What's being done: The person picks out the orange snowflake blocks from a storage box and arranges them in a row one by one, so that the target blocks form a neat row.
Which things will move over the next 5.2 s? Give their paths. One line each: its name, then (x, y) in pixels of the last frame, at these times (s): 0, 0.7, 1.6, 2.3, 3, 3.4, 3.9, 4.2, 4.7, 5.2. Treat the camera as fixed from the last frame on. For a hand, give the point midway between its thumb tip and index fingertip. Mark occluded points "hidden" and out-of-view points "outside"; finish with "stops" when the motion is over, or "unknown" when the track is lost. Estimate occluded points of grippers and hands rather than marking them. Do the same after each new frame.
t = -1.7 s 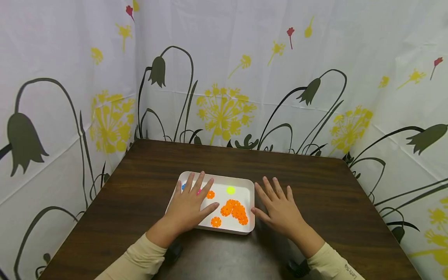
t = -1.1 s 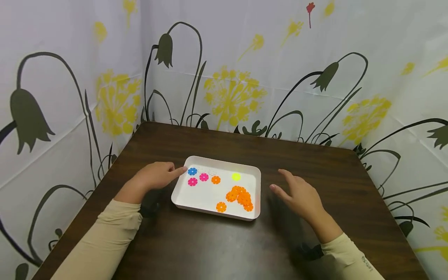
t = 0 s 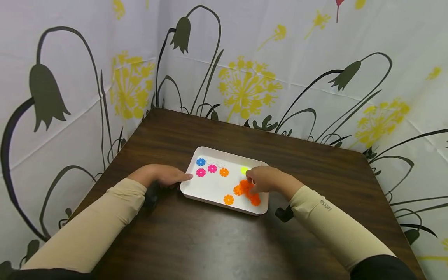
orange snowflake block: (251, 192) (249, 191) (286, 183) (276, 182) stops
orange snowflake block: hidden hidden (250, 196) (250, 196) (250, 196) (250, 194) (249, 190) (252, 187) (260, 177) (282, 176)
right hand: (241, 188) (238, 185) (274, 179) (267, 178) (250, 169) (243, 191) (245, 190) (245, 184) (250, 176) (271, 174)

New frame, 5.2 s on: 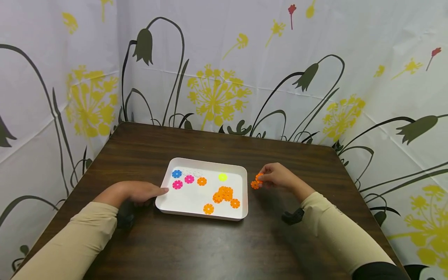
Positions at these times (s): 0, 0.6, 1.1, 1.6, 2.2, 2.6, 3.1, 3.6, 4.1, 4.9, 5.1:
orange snowflake block: (259, 178) (265, 185) stops
orange snowflake block: (227, 194) (227, 194) (227, 194) (227, 194) (227, 194) (225, 192) (227, 190) (238, 179) (263, 174) (275, 185) (275, 187)
right hand: (249, 178) (256, 183) (255, 184) (246, 175) (220, 190) (219, 194) (221, 191) (228, 180) (251, 174) (264, 183) (264, 183)

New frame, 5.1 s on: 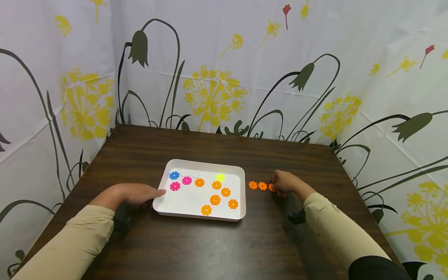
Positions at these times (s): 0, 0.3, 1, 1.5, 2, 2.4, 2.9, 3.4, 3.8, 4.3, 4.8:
orange snowflake block: (226, 192) (226, 192) (226, 192) (226, 192) (226, 192) (226, 192) (227, 183) (238, 175) (254, 173) (272, 176) (281, 184)
right hand: (262, 183) (261, 181) (237, 170) (220, 178) (216, 188) (217, 192) (217, 187) (227, 175) (243, 172) (260, 175) (270, 182)

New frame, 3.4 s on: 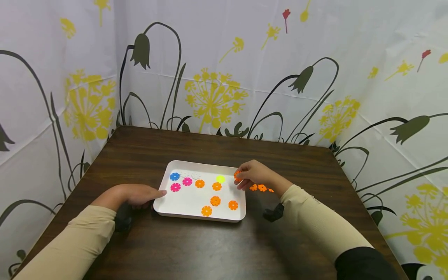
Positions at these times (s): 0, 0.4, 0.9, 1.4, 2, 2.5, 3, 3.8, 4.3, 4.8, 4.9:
orange snowflake block: (238, 176) (254, 174) (271, 177) (280, 185) stops
orange snowflake block: (217, 187) (217, 187) (217, 187) (217, 187) (217, 187) (217, 187) (217, 187) (217, 187) (217, 187) (222, 182) (224, 180)
right hand: (227, 176) (243, 173) (260, 177) (270, 183) (271, 184) (263, 171) (233, 170) (207, 184) (209, 186) (215, 181) (215, 180)

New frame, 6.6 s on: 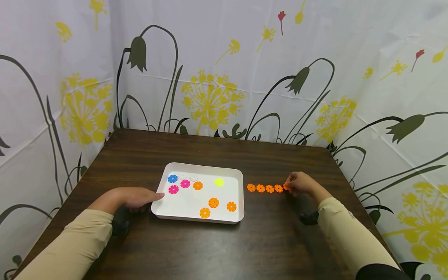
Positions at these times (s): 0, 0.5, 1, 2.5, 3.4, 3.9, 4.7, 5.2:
orange snowflake block: (214, 203) (214, 203) (214, 203) (214, 203) (220, 195) (232, 185) (270, 180) (294, 186)
right hand: (276, 183) (277, 186) (274, 175) (203, 197) (210, 192) (222, 183) (260, 178) (283, 183)

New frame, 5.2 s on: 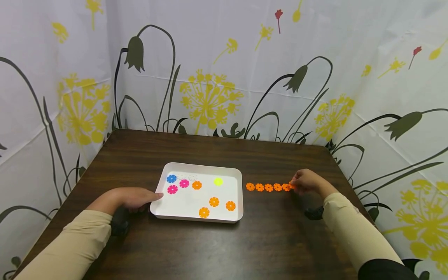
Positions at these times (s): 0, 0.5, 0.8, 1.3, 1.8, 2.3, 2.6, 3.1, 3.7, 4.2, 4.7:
orange snowflake block: (230, 205) (230, 205) (230, 205) (230, 205) (230, 205) (230, 205) (230, 205) (230, 205) (226, 198) (242, 182) (280, 177)
right hand: (282, 182) (285, 185) (285, 185) (278, 170) (244, 166) (222, 180) (218, 190) (220, 205) (217, 197) (231, 180) (269, 174)

